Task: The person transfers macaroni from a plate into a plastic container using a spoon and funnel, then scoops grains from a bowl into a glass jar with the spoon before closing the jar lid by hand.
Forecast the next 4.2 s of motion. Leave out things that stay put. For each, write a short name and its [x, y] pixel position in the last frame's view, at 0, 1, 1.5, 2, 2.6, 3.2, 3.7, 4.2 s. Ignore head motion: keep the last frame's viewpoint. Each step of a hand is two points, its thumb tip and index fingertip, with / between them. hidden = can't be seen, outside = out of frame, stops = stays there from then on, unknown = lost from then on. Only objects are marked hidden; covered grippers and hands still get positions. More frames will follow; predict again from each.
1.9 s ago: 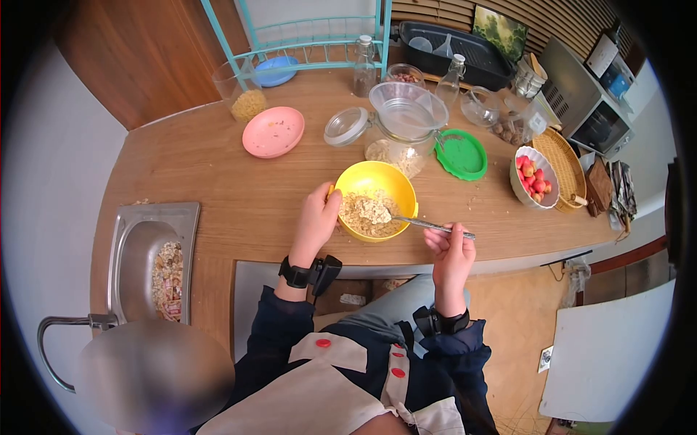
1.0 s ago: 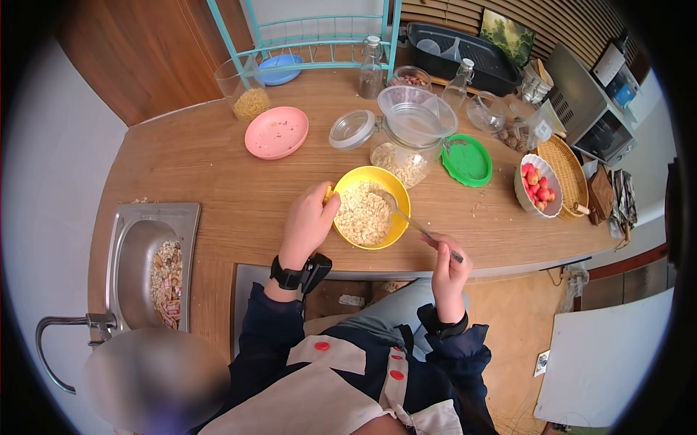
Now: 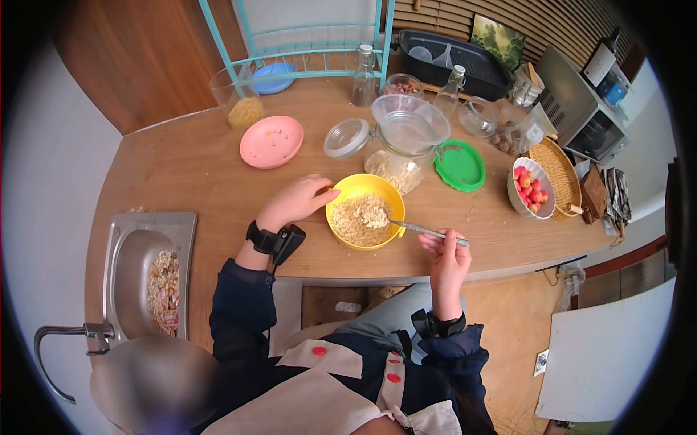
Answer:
metal spoon: [413, 227] [419, 215] [453, 146] [468, 127] stops
right hand: [453, 231]/[440, 231] [464, 211]/[452, 214] [514, 144]/[498, 146] [516, 134]/[499, 133] stops

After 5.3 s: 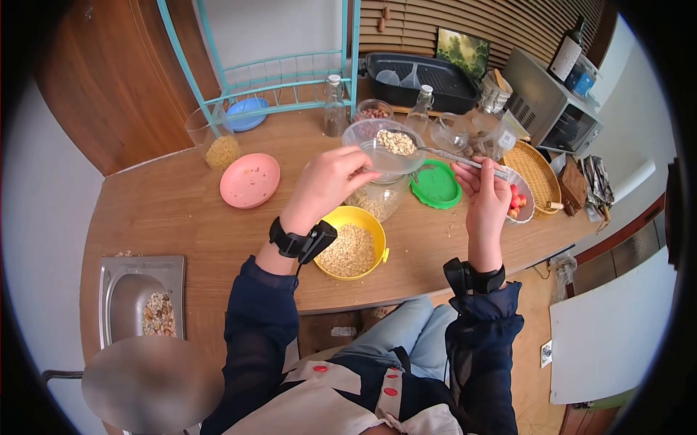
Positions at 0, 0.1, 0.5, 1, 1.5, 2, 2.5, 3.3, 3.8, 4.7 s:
metal spoon: [442, 153] [442, 153] [442, 153] [443, 153] [452, 156] [373, 250] [366, 251] [367, 280] [373, 253] [383, 264]
left hand: [373, 176]/[364, 169] [374, 178]/[365, 171] [374, 184]/[366, 173] [371, 184]/[365, 172] [369, 180]/[365, 161] [312, 227]/[299, 227] [317, 226]/[319, 225] [316, 219]/[321, 211] [317, 219]/[320, 212] [316, 218]/[316, 215]

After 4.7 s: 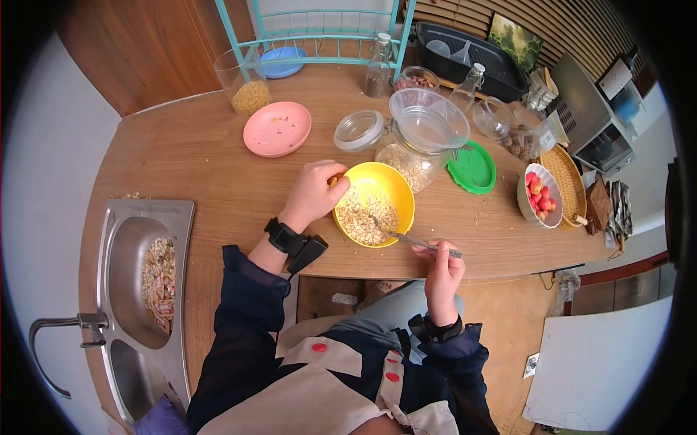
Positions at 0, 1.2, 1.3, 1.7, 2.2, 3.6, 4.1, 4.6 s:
metal spoon: [408, 239] [424, 223] [424, 223] [431, 208] [454, 152] [490, 135] stops
left hand: [346, 178]/[346, 175] [344, 185]/[346, 177] [345, 185]/[346, 177] [346, 179]/[344, 181] [347, 177]/[346, 179] [417, 139]/[410, 128] stops
right hand: [443, 243]/[429, 244] [467, 226]/[454, 225] [467, 225]/[454, 224] [483, 210]/[468, 210] [522, 152]/[502, 152] [541, 155]/[523, 147] stops

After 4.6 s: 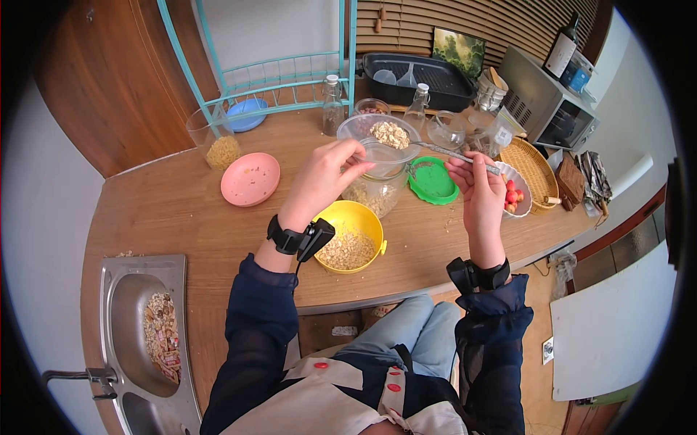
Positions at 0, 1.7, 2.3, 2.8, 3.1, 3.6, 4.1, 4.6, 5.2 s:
metal spoon: [436, 148] [436, 152] [436, 151] [437, 151] [420, 156] [379, 252] [364, 253] [351, 258] [359, 258]

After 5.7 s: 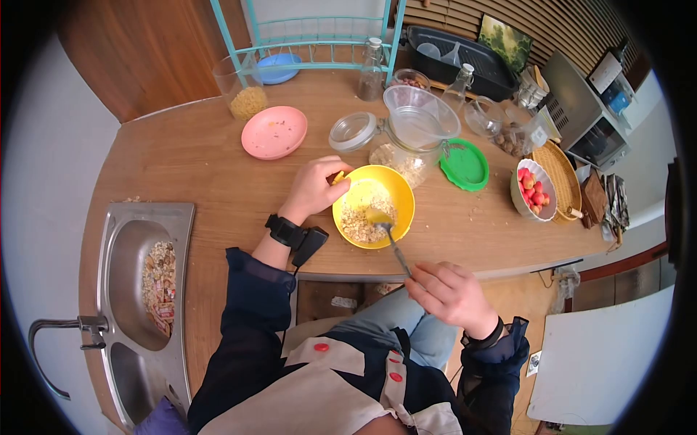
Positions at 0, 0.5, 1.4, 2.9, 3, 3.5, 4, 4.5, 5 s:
metal spoon: [395, 249] [406, 242] [397, 246] [421, 232] [421, 233] [440, 215] [446, 214] [455, 216] [481, 160]
yellow plastic bowl: [374, 207] [374, 204] [373, 206] [376, 208] [376, 209] [380, 213] [400, 217] stops
left hand: [349, 182]/[349, 173] [349, 181]/[348, 172] [348, 182]/[347, 178] [348, 183]/[347, 181] [349, 183]/[347, 181] [353, 189]/[350, 189] [394, 141]/[396, 116] [398, 152]/[402, 125] [381, 153]/[376, 110]
right hand: [421, 291]/[414, 279] [425, 274]/[424, 265] [428, 259]/[415, 260] [464, 241]/[451, 239] [464, 241]/[452, 239] [493, 219]/[479, 218] [500, 217]/[485, 217] [511, 220]/[496, 219] [543, 163]/[526, 161]

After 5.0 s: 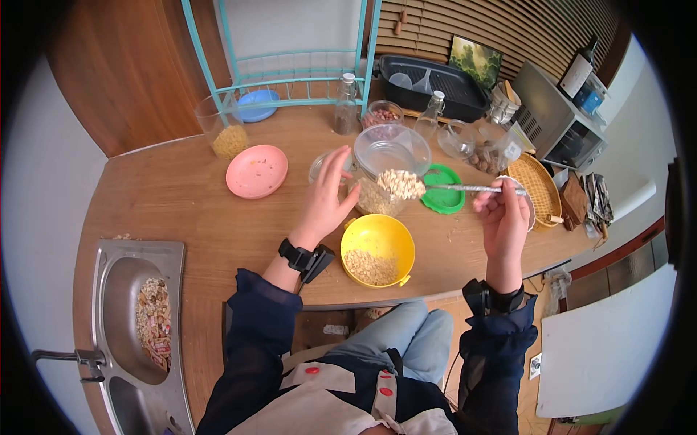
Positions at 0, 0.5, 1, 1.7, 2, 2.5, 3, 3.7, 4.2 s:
metal spoon: [452, 187] [455, 157] [451, 161] stops
left hand: [358, 189]/[350, 148] [364, 194]/[365, 161] [365, 196]/[368, 162] stops
right hand: [512, 182]/[496, 183] [499, 165]/[482, 162] [493, 170]/[479, 168] [493, 173]/[478, 170] [491, 175]/[475, 171] [490, 177]/[475, 173] [489, 179]/[473, 173] stops

